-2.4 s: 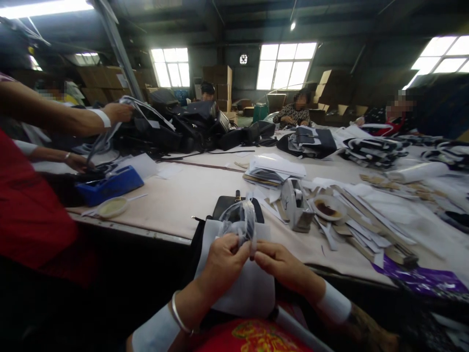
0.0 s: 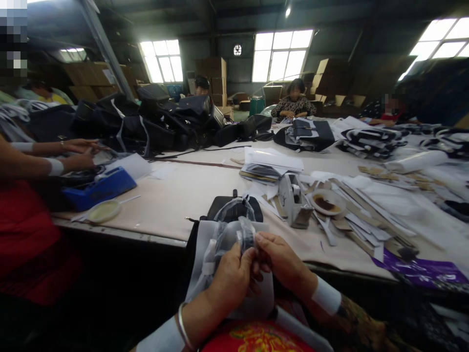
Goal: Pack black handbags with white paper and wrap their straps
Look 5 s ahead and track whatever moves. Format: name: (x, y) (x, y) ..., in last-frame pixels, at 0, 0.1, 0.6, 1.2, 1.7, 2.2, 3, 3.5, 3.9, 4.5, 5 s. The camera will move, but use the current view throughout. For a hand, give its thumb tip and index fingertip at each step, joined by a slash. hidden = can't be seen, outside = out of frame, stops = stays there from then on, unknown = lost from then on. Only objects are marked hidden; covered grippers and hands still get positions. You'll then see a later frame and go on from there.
black handbag with white wrapping and coiled straps: (230, 246) (230, 246) (235, 248) (241, 242) (244, 249) (237, 256) (222, 245) (218, 241) (217, 241) (217, 239) (214, 241)
white foam roll: (300, 328) (300, 328) (300, 328) (300, 328) (312, 334) (262, 312) (261, 260) (253, 258) (248, 258) (250, 263) (253, 259)
left hand: (256, 245)/(256, 254) (252, 242)/(252, 253) (240, 239)/(240, 256) (244, 237)/(242, 253) (251, 235)/(248, 249) (252, 241)/(249, 255) (257, 251)/(252, 258) (249, 260)/(250, 268) (248, 251)/(252, 255) (251, 260)/(253, 265) (249, 263)/(251, 263)
right hand: (256, 234)/(252, 250) (259, 232)/(253, 234) (247, 228)/(236, 227) (304, 284)/(289, 272) outside/(301, 308) (275, 331)/(274, 326) (256, 267)/(254, 270) (248, 262)/(251, 276) (242, 257)/(247, 277) (247, 261)/(251, 284) (243, 251)/(249, 227)

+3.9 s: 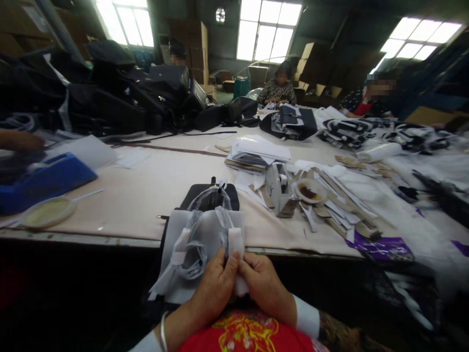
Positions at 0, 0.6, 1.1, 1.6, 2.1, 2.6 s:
left hand: (238, 251)/(241, 253) (241, 261)/(243, 263) (239, 263)/(240, 261) (231, 269)/(232, 256) (231, 262)/(234, 255) (235, 261)/(235, 255)
right hand: (232, 258)/(237, 277) (237, 262)/(241, 283) (232, 252)/(237, 223) (224, 246)/(227, 221) (225, 242)/(232, 223) (265, 204)/(265, 207)

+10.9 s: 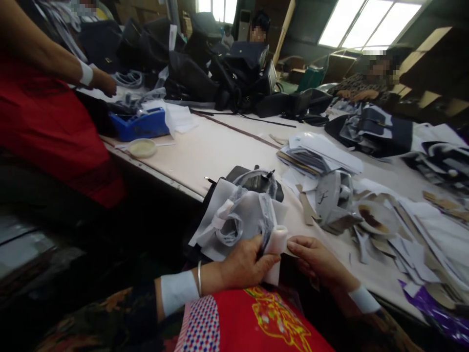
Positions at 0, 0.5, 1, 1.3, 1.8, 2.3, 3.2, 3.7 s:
right hand: (288, 243)/(288, 254) (279, 243)/(281, 252) (280, 241)/(280, 249) (280, 240)/(279, 248) (277, 241)/(280, 249) (270, 247)/(267, 246) (276, 255)/(273, 253) (277, 253)/(273, 253)

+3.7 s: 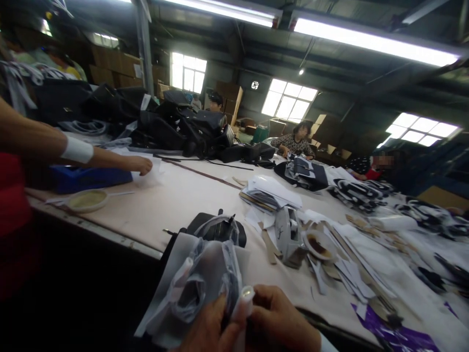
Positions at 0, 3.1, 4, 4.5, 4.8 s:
white foam roll: hidden (247, 316) (257, 322) (257, 321) (250, 317)
brown cardboard strip: hidden (220, 291) (224, 306) (226, 306) (223, 298)
right hand: (245, 309)/(241, 312) (242, 330)/(233, 316) (243, 316)/(236, 314) (245, 304)/(236, 307) (243, 301)/(239, 312)

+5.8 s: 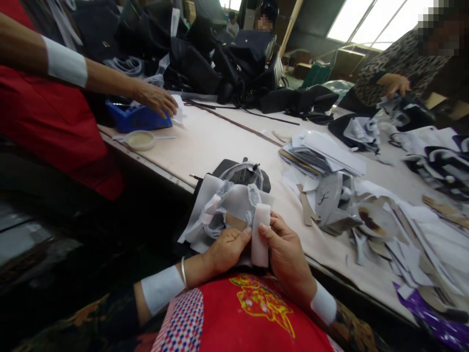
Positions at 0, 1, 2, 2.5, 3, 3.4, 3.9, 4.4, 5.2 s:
white foam roll: (260, 235) (260, 233) (260, 257) (256, 257) stops
brown cardboard strip: (236, 223) (242, 221) (285, 248) (275, 244) (274, 246) (274, 244) (273, 244) (273, 245) (275, 248)
left hand: (254, 230)/(242, 255) (264, 236)/(255, 251) (263, 241)/(263, 242) (260, 242)/(260, 241) (259, 240)/(259, 247) (258, 242)/(262, 234) (259, 241)/(262, 237) (259, 240)/(261, 240) (259, 240)/(259, 246)
right hand: (261, 226)/(256, 222) (273, 242)/(265, 239) (243, 226)/(236, 222) (244, 223)/(237, 228) (247, 227)/(230, 231) (244, 225)/(231, 236) (244, 230)/(231, 240) (243, 228)/(231, 236) (239, 235)/(243, 241)

